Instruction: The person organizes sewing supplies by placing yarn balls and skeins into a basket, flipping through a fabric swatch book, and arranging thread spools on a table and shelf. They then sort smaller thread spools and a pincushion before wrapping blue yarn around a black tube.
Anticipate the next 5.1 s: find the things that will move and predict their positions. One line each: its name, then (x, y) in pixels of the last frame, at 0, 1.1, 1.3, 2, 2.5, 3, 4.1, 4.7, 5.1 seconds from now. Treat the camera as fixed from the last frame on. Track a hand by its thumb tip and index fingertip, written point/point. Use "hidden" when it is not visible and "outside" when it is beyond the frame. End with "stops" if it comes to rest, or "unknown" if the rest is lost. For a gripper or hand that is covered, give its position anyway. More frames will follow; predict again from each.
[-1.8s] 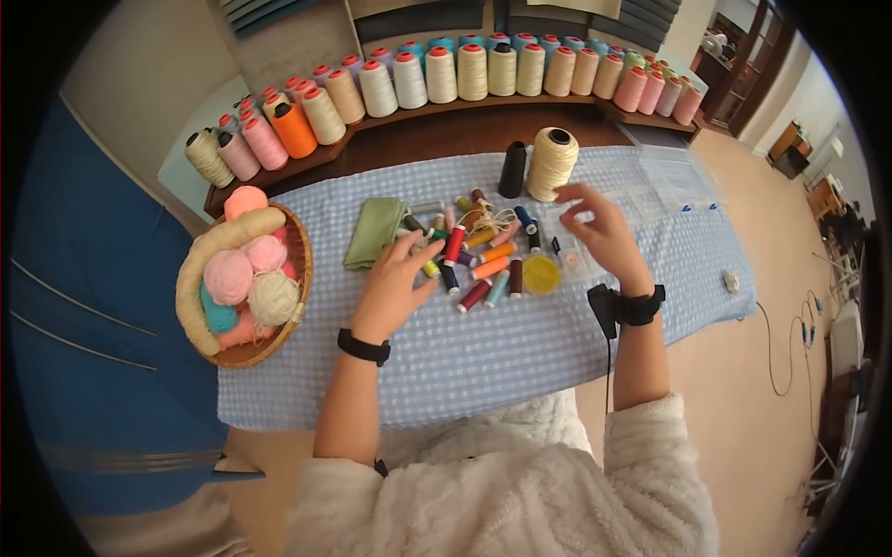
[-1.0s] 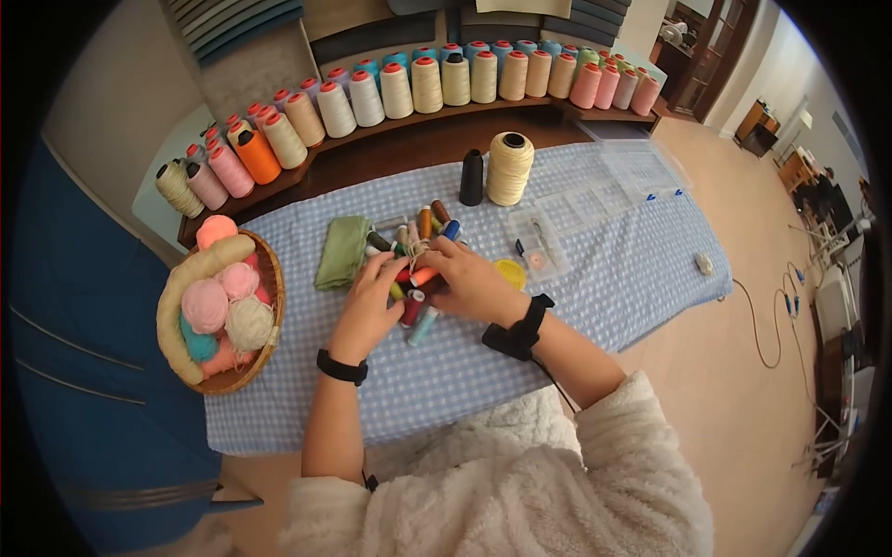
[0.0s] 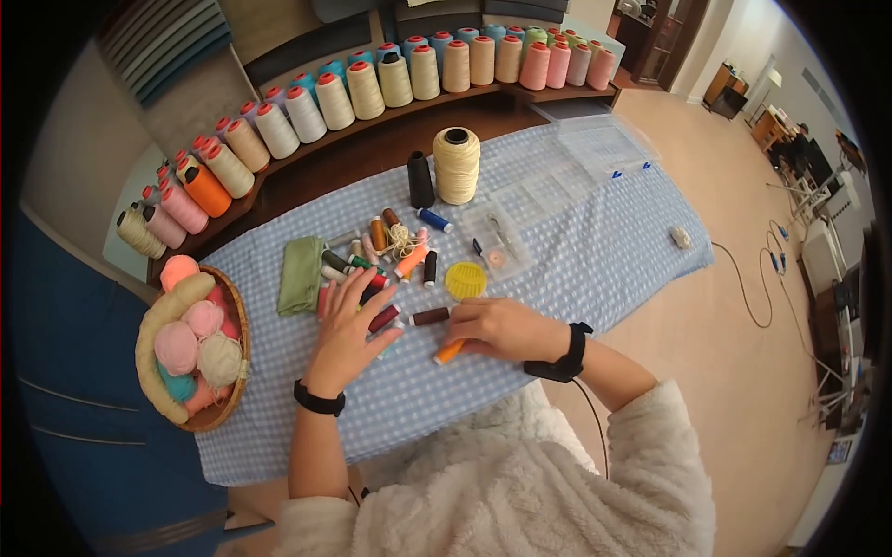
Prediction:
orange thread spool: (449, 351) (429, 374) (432, 280) hidden hidden hidden hidden hidden hidden
coral thread spool: (411, 260) (411, 260) (411, 260) (413, 303) (427, 306) hidden hidden (420, 312) (420, 312)
dark brown thread spool: (429, 316) (429, 316) (429, 316) (429, 318) (429, 320) (412, 326) stops
red thread spool: (376, 280) (370, 284) (371, 280) (360, 314) stops
tangled cream string: (399, 241) (399, 241) (399, 241) (393, 269) (389, 274) (389, 274) (381, 297) (392, 280) (394, 279)
left hand: (396, 331)/(391, 289) (388, 321)/(388, 284) (384, 322)/(380, 289) (353, 310)/(345, 290) (324, 307)/(318, 298) (349, 310)/(338, 306) (373, 317)/(361, 308) (344, 298)/(336, 290) (331, 303)/(309, 290)
right hand: (467, 351)/(453, 341) (448, 368)/(432, 358) (443, 291)/(433, 275) (418, 318)/(405, 296) (459, 327)/(436, 301) (432, 341)/(393, 312) (377, 316)/(361, 287) (388, 295)/(374, 270) (392, 294)/(379, 272)

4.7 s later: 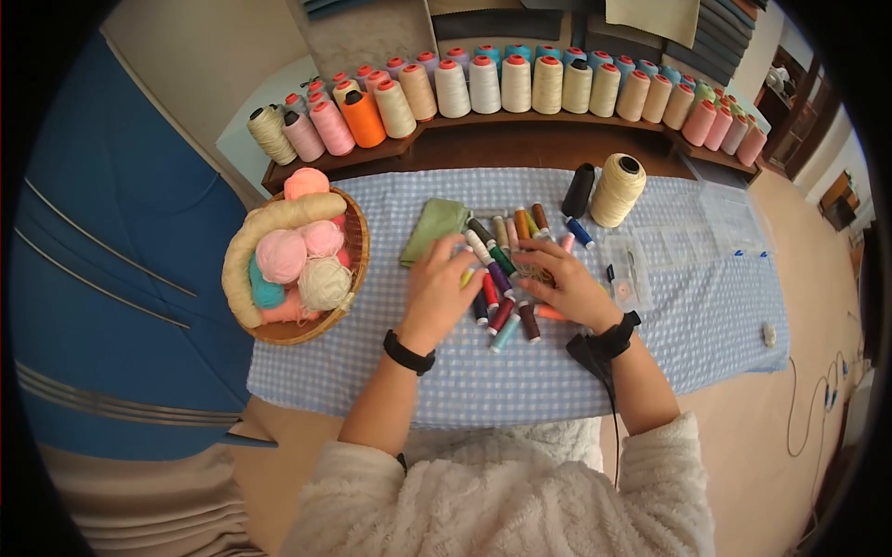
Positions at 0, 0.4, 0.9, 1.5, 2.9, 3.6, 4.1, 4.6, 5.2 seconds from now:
folded green cloth: (433, 230) (438, 225) (414, 223) stops
hot pink thread spool: (462, 261) (462, 261) (462, 261) (448, 253) (450, 244) stops
left hand: (483, 273)/(476, 263) (461, 273)/(441, 252) (453, 275)/(432, 249) (464, 276)/(457, 260) (492, 303)/(495, 266) (490, 301)/(493, 263) (493, 302)/(495, 262) (491, 254)/(488, 219) (454, 173)/(452, 165)
right hand: (525, 287)/(519, 259) (527, 287)/(522, 262) (529, 286)/(522, 262) (550, 267)/(543, 259) (511, 258)/(506, 227) (525, 299)/(511, 257) (523, 297)/(510, 257) (578, 269)/(571, 247) (651, 180)/(649, 172)

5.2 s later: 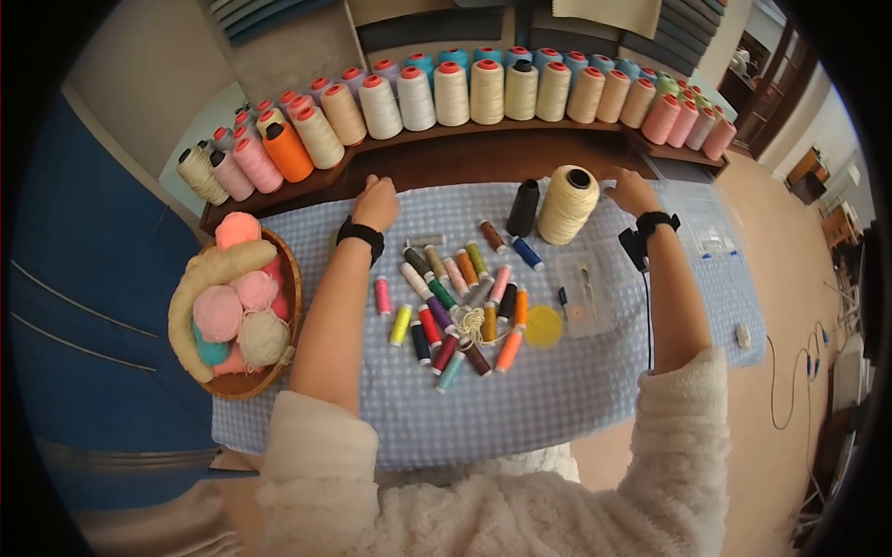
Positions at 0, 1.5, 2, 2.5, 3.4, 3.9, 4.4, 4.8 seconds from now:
dark brown thread spool: (477, 358) (477, 358) (477, 358) (477, 358) (476, 322) stops
left hand: (391, 200)/(389, 191) (437, 325)/(450, 279) (423, 479)/(463, 437) (458, 304)/(460, 271) (477, 329)/(483, 307) (485, 351)/(510, 330) (480, 347)/(505, 315) (480, 345)/(502, 315)
right hand: (609, 188)/(607, 179) (562, 273)/(562, 256) (523, 445)/(516, 420) (497, 282)/(494, 267) (558, 251)/(545, 224) (563, 268)/(577, 235) (569, 256)/(589, 222) (573, 246)/(599, 226)

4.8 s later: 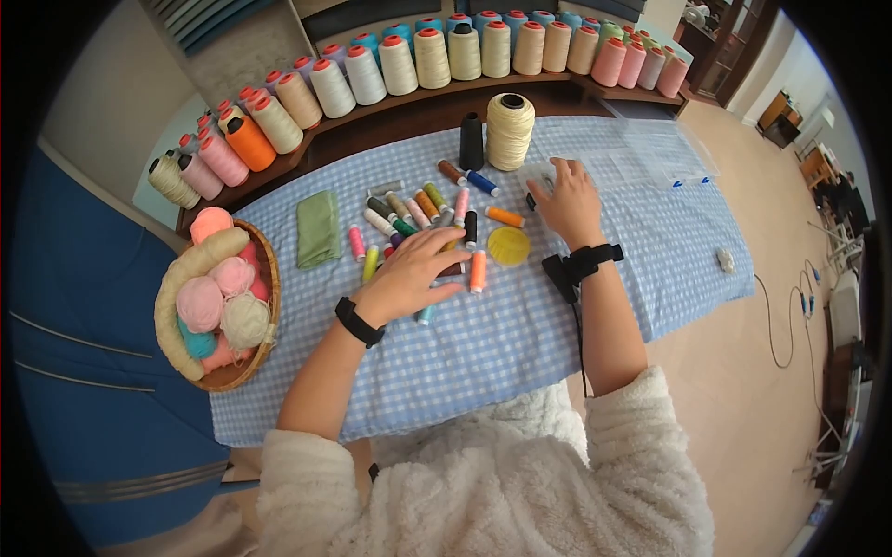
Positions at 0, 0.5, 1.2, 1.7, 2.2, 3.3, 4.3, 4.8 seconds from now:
large cream thread cone: (509, 132) (509, 132) (509, 132) (509, 104) stops
black cone tube: (471, 142) (471, 142) (471, 142) (471, 142) (469, 143) (456, 127) (463, 122) (463, 122)
dark brown thread spool: (450, 270) (450, 270) (450, 270) (450, 270) (450, 270) (450, 270) (441, 240) (446, 245)
left hand: (454, 289)/(470, 256) (455, 288)/(469, 256) (453, 286)/(463, 260) (449, 287)/(464, 260) (451, 287)/(460, 261) (451, 285)/(459, 259) (434, 256)/(425, 240) (430, 248)/(430, 236)
right hand: (533, 184)/(556, 163) (567, 184)/(574, 181) (511, 145)/(529, 89) (501, 107)/(510, 64) (460, 131)/(459, 106) (444, 128)/(431, 93) (488, 240)/(469, 225) (495, 245)/(476, 229)

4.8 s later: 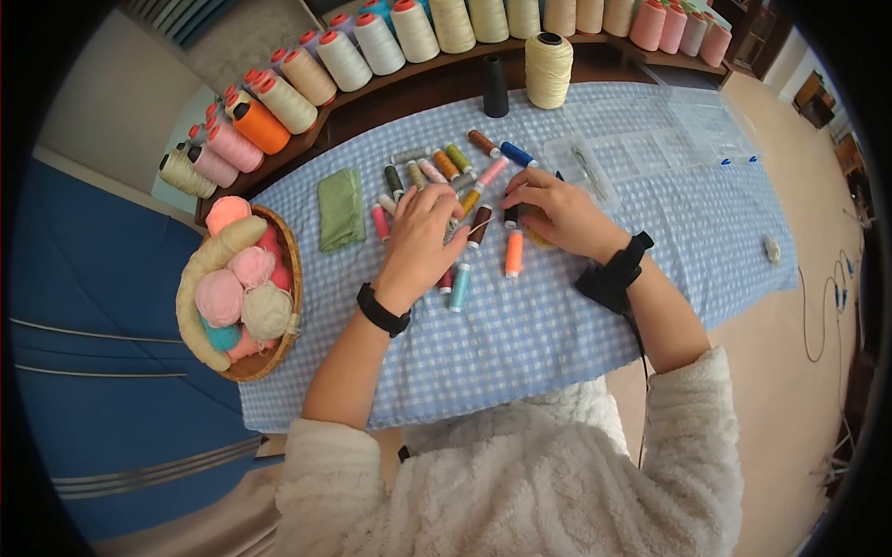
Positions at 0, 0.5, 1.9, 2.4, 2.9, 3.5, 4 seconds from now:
left hand: (460, 229)/(460, 215) (436, 230)/(471, 211) (440, 222)/(440, 244) (438, 221)/(444, 239) (439, 216)/(444, 226) (468, 212)/(455, 187) (471, 218)/(459, 174)

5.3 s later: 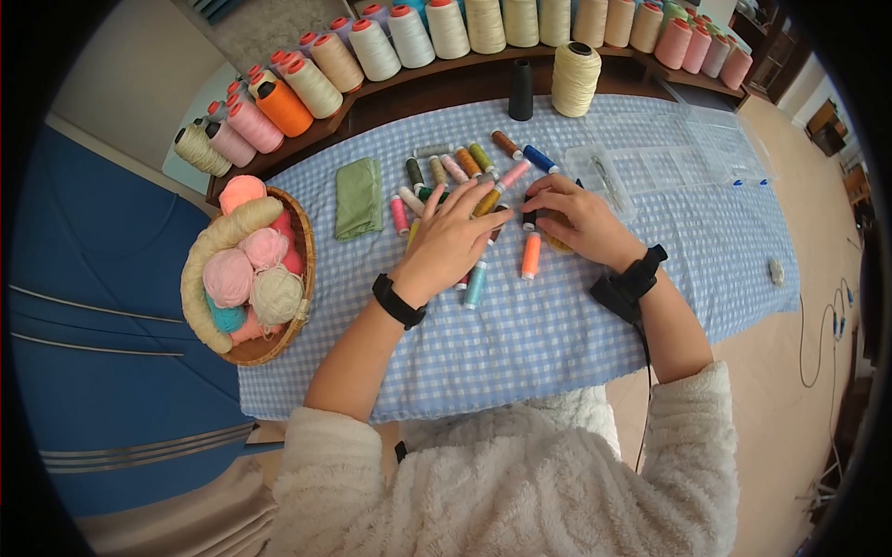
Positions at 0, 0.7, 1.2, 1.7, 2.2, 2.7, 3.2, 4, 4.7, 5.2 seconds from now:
dark brown thread spool: (498, 226) (488, 219) (490, 221) (487, 222) (504, 235) (508, 236) (496, 226) (517, 229) stops
left hand: (491, 235)/(505, 213) (481, 233)/(470, 223) (477, 214)/(470, 212) (460, 218)/(465, 213) (482, 234)/(473, 212) (500, 256)/(493, 233) (487, 236)/(481, 224) (499, 255)/(504, 233) stops

